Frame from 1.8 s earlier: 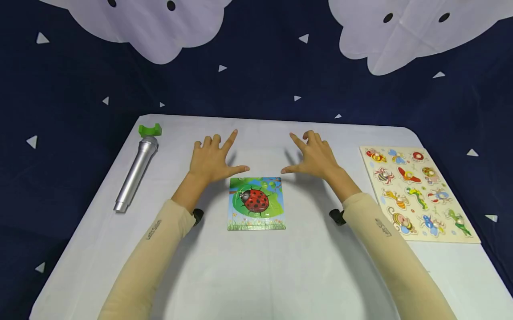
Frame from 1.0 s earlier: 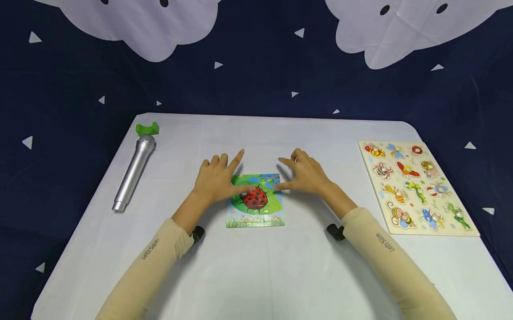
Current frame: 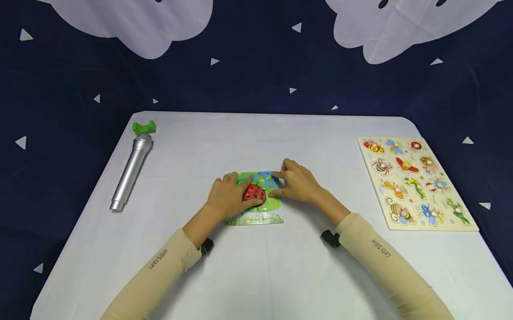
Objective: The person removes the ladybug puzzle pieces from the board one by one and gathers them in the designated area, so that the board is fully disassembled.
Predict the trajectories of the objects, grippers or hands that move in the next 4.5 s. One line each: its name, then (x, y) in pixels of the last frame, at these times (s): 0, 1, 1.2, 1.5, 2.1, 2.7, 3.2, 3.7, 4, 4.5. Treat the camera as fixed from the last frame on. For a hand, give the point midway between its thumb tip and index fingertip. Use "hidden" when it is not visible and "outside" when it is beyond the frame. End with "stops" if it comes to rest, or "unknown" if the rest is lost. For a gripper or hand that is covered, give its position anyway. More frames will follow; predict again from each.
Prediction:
blue and green corner jigsaw piece: (269, 180) (269, 180) (269, 180) (268, 180) (267, 180) (267, 181) (269, 181) (325, 173) (348, 170) (357, 171)
right hand: (272, 186) (271, 185) (271, 185) (271, 186) (270, 184) (269, 188) (274, 186) (329, 175) (353, 174) (360, 174)

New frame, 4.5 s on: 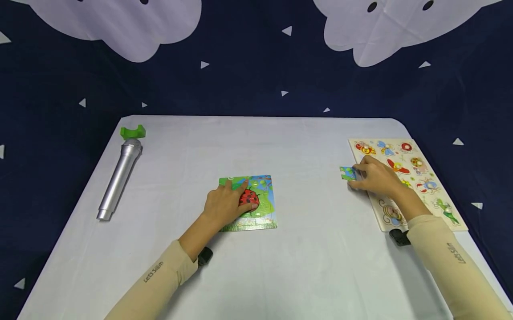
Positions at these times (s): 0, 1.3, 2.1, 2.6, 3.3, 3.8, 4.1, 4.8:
blue-green jigsaw piece with red edge: (247, 183) (247, 183) (247, 183) (242, 185) (241, 184) (241, 184) (251, 180) (309, 169)
left hand: (252, 193) (238, 194) stops
right hand: (352, 176) (252, 189) (250, 189) (245, 193) (245, 191) (246, 193) (256, 182) (313, 169)

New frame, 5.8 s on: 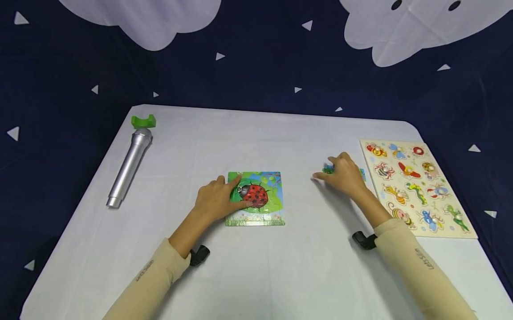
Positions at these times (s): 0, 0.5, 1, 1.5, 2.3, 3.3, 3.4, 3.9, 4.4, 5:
green corner jigsaw piece: (239, 180) (239, 180) (239, 180) (239, 180) (238, 180) (304, 166) (307, 166) stops
left hand: (246, 190) (234, 190) (234, 190) (235, 190) (235, 190) (235, 190) (235, 190) (235, 191) (236, 190) (255, 205)
right hand: (323, 166) (257, 182) (245, 185) (243, 186) (243, 182) (308, 169) (310, 169) (312, 168) (286, 186) (275, 199)

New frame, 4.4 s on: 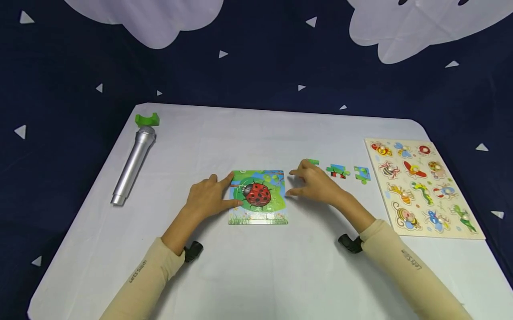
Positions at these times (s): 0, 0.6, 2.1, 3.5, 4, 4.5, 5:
red and light green jigsaw piece: (274, 196) (274, 196) (273, 194) (348, 197) (363, 195) stops
left hand: (239, 189) (258, 204) (258, 204) (258, 204) (258, 205) (258, 204) (247, 203)
right hand: (289, 185) (278, 198) (279, 197) (355, 201) (370, 199) (340, 193) (271, 196)

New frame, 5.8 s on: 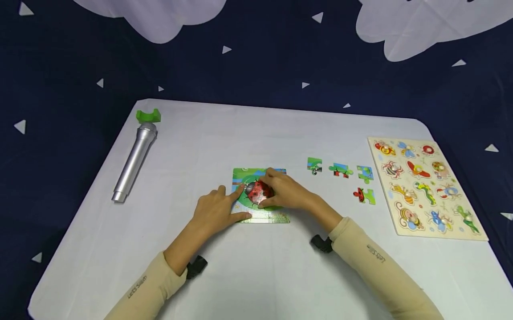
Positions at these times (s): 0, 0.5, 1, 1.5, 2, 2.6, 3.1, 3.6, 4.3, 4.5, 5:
red black-spotted jigsaw piece: (259, 193) (261, 192) (262, 192) (302, 193) (339, 188) stops
right hand: (259, 195) (262, 196) (263, 196) (303, 195) (340, 189) (333, 187) (276, 190) (249, 200) (244, 202) stops

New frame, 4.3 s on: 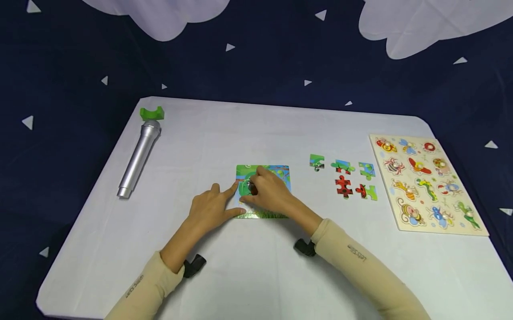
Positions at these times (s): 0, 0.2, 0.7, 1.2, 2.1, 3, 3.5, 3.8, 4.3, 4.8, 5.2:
green jigsaw piece with ladybug head: (248, 189) (246, 189) (247, 188) (247, 187) (250, 188) (298, 187) (318, 185) stops
left hand: (242, 197) (242, 197) (242, 197) (242, 197) (242, 197) (242, 197) (242, 197) (242, 197) (244, 199) (260, 209) (259, 210)
right hand: (248, 198) (247, 199) (248, 198) (249, 198) (254, 192) (301, 190) (322, 187) (321, 183) (311, 186) (281, 206) (279, 206)

